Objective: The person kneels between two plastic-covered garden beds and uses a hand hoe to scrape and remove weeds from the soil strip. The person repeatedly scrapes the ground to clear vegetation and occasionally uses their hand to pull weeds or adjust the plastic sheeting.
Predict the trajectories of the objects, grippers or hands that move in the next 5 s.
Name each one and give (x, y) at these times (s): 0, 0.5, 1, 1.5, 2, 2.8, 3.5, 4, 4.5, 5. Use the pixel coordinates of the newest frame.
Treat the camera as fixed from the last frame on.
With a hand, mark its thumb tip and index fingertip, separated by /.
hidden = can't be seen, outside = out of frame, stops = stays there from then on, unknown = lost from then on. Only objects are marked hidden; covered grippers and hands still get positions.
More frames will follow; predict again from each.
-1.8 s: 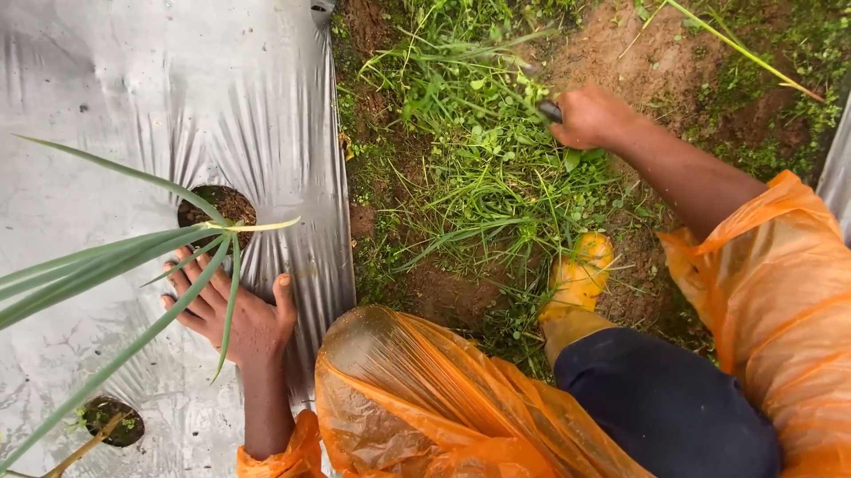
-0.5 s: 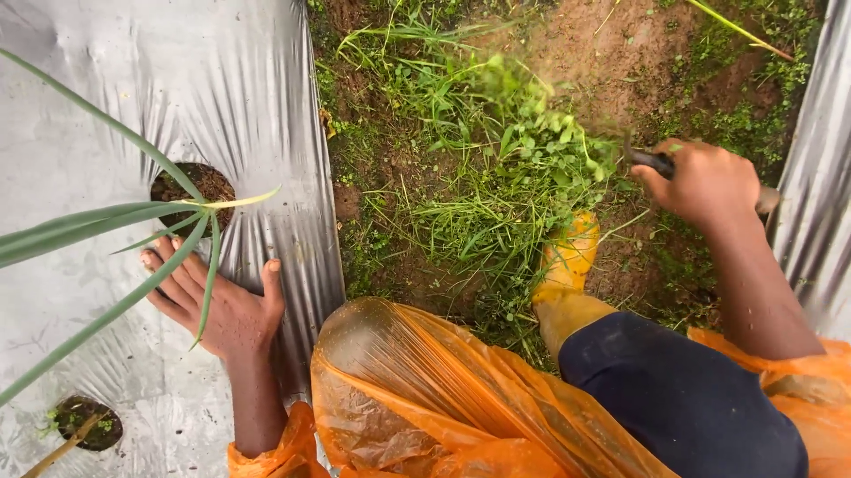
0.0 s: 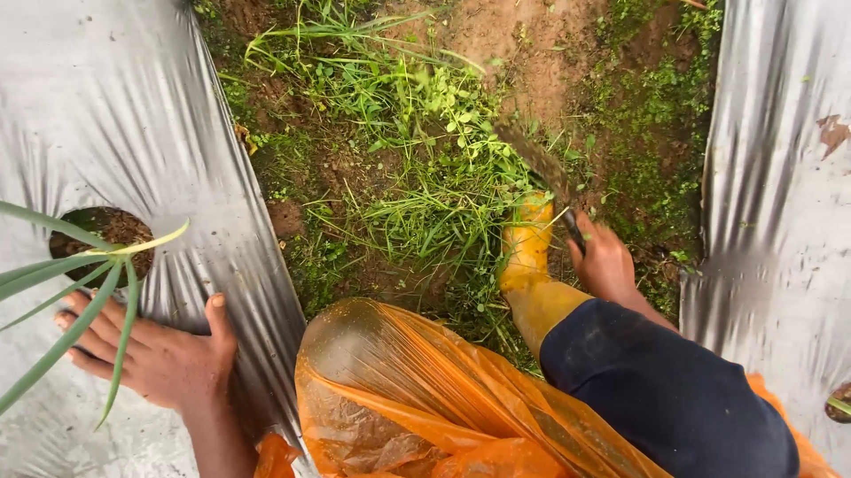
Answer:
broad-bladed hand hoe with dark handle: (552, 186) (613, 177) (560, 57) (478, 85) (469, 24) (408, 36) (419, 64) (421, 54) (444, 99) (471, 131)
left hand: (219, 294)/(94, 296) (222, 297)/(94, 297) (222, 297)/(97, 299) (224, 295)/(99, 296) (225, 294)/(101, 291) (229, 289)/(105, 284) stops
right hand: (571, 244)/(579, 212) (602, 256)/(613, 238) (569, 84)/(557, 106) (509, 122)/(515, 137) (493, 64)/(504, 91) (437, 55)/(454, 88) (440, 90)/(460, 76) (444, 84)/(476, 105) (467, 118)/(498, 127) (485, 137)/(513, 147)

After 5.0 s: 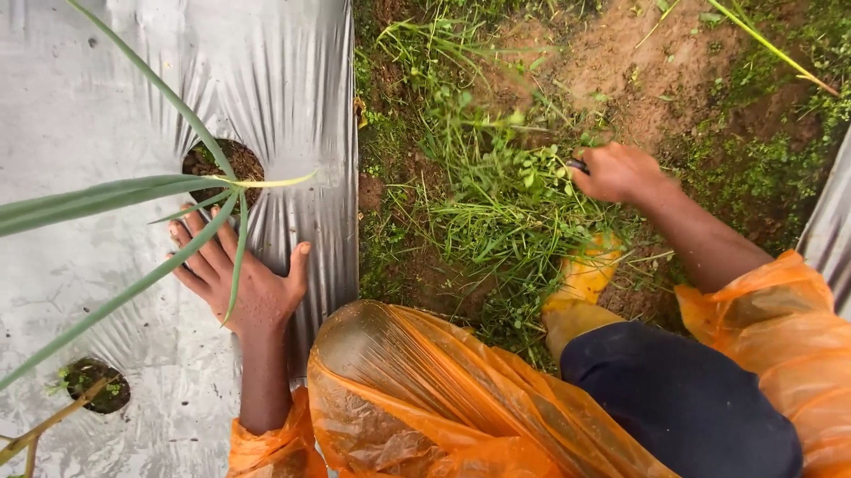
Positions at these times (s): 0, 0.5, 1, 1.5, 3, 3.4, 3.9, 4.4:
broad-bladed hand hoe with dark handle: (556, 157) (576, 42) (605, 38) (436, 98) (440, 105) (496, 122) (440, 132) (437, 112)
pile of cut green weeds: (505, 189) (507, 181) (500, 167) (538, 157) (549, 156) (552, 163) (543, 164) (542, 161)
right hand: (569, 166)/(593, 182) (561, 94)/(577, 93) (581, 72)/(584, 53) (462, 140)/(457, 146) (465, 139)/(459, 166) (500, 162)/(493, 189) (465, 165)/(471, 171) (460, 138)/(454, 163)

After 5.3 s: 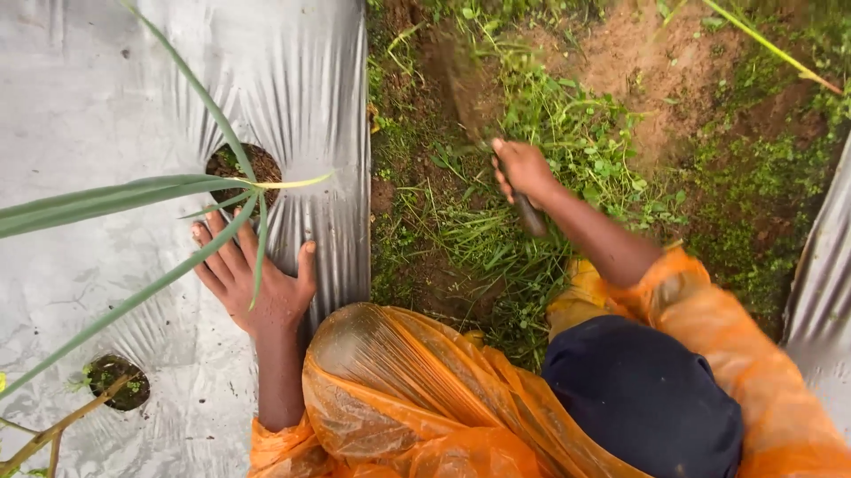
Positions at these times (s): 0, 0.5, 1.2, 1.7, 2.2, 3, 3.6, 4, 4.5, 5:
broad-bladed hand hoe with dark handle: (476, 119) (464, 113) (604, 100) (546, 226) (529, 137) (591, 127) (605, 115) (696, 89) (719, 24) outside
pile of cut green weeds: (558, 166) (556, 171) (536, 200) (530, 258) (524, 236) (528, 224) stops
left hand: (312, 238)/(236, 211) (315, 239)/(238, 208) (319, 248)/(234, 208) (318, 248)/(234, 209) (316, 244)/(233, 210) (320, 244)/(242, 212) (314, 243)/(243, 213) (310, 237)/(241, 213) (301, 225)/(234, 212) (292, 243)/(224, 235)
right hand: (500, 140)/(497, 165) (485, 139)/(479, 163) (614, 140)/(614, 145) (592, 235)/(581, 229) (570, 162)/(578, 162) (612, 176)/(614, 187) (605, 165)/(612, 180) (674, 115)/(667, 123) (700, 31)/(698, 34) (683, 6)/(667, 30)

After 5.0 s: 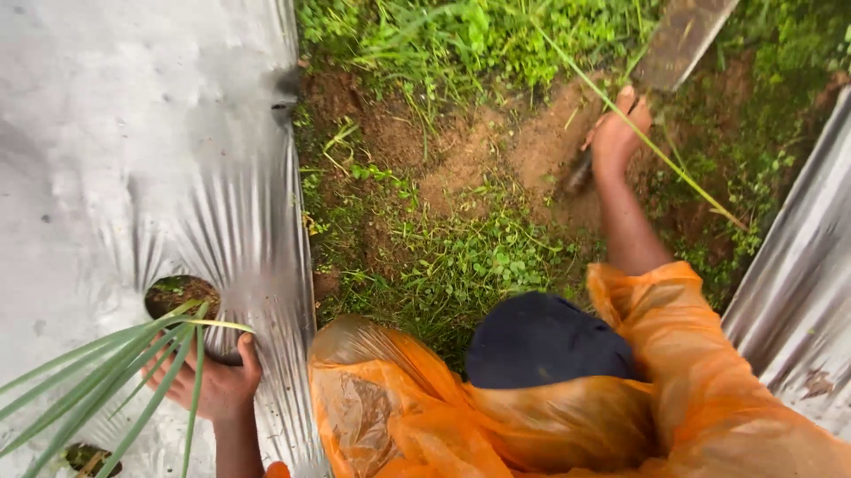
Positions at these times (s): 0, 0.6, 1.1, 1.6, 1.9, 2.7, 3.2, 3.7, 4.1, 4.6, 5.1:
broad-bladed hand hoe with dark handle: (665, 69) (664, 56) (661, 53) (655, 61) (662, 58) (666, 63) (734, 169) outside hidden outside outside
long thin green stalk: (632, 126) (632, 126) (632, 126) (632, 126) (632, 126) (632, 126) (632, 126) outside outside (524, 127) (550, 147)
left hand: (244, 336)/(180, 331) (258, 336)/(193, 330) (264, 344)/(192, 328) (240, 321)/(227, 333) (297, 277)/(303, 276) (187, 17)/outside (164, 7)/outside (172, 12)/outside (181, 13)/outside (178, 14)/outside (174, 14)/outside
right hand: (631, 89)/(616, 108) (614, 91)/(608, 106) (614, 89)/(610, 103) (605, 99)/(610, 114) (611, 94)/(612, 113) (619, 106)/(625, 117) (706, 258)/(712, 217) outside unknown

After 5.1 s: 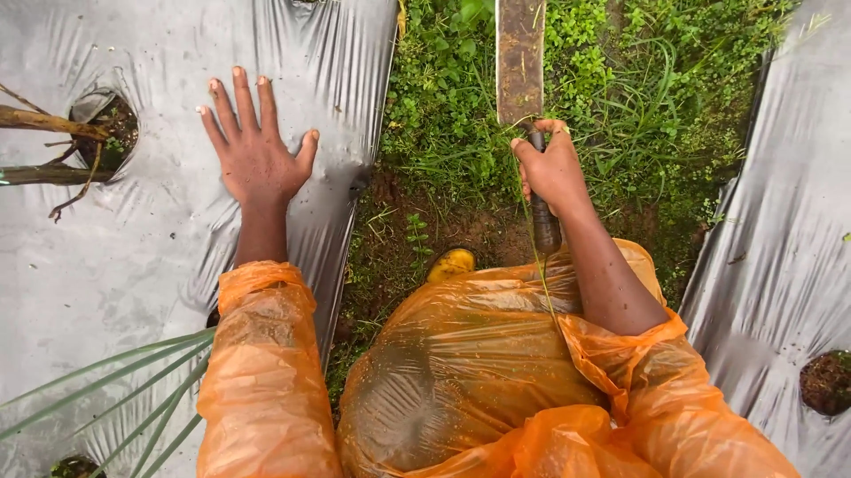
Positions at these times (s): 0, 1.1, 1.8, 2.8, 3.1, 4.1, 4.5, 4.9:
broad-bladed hand hoe with dark handle: (525, 106) (516, 114) (542, 121) (657, 114) (626, 128) (576, 161) (514, 178) (538, 185)
long thin green stalk: (535, 246) (537, 246) (533, 235) (546, 227) (541, 237) (559, 260) (594, 234) (623, 212)
right hand: (515, 143)/(530, 131) (512, 153)/(530, 131) (537, 155)/(554, 145) (654, 132)/(657, 135) (625, 151)/(622, 129) (584, 191)/(559, 175) (519, 221)/(517, 199) (553, 215)/(563, 205)

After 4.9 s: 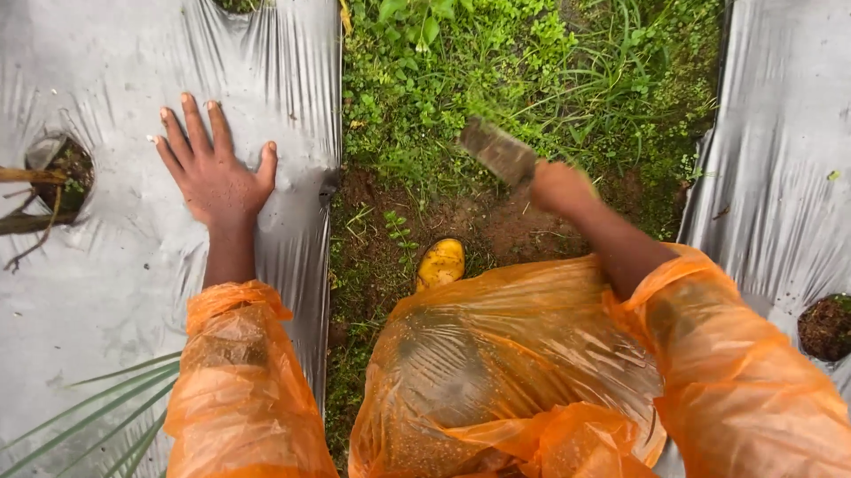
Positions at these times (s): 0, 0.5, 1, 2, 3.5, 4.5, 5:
broad-bladed hand hoe with dark handle: (516, 165) (505, 109) (361, 121) (360, 114) (358, 126) (411, 160) (377, 164)
long thin green stalk: (600, 182) (640, 146) (631, 141) stops
right hand: (534, 193)/(543, 182) (535, 133)/(548, 138) (374, 153)/(367, 171) (369, 136)/(363, 165) (366, 149)/(366, 176) (414, 183)/(414, 211) (387, 191)/(388, 216)

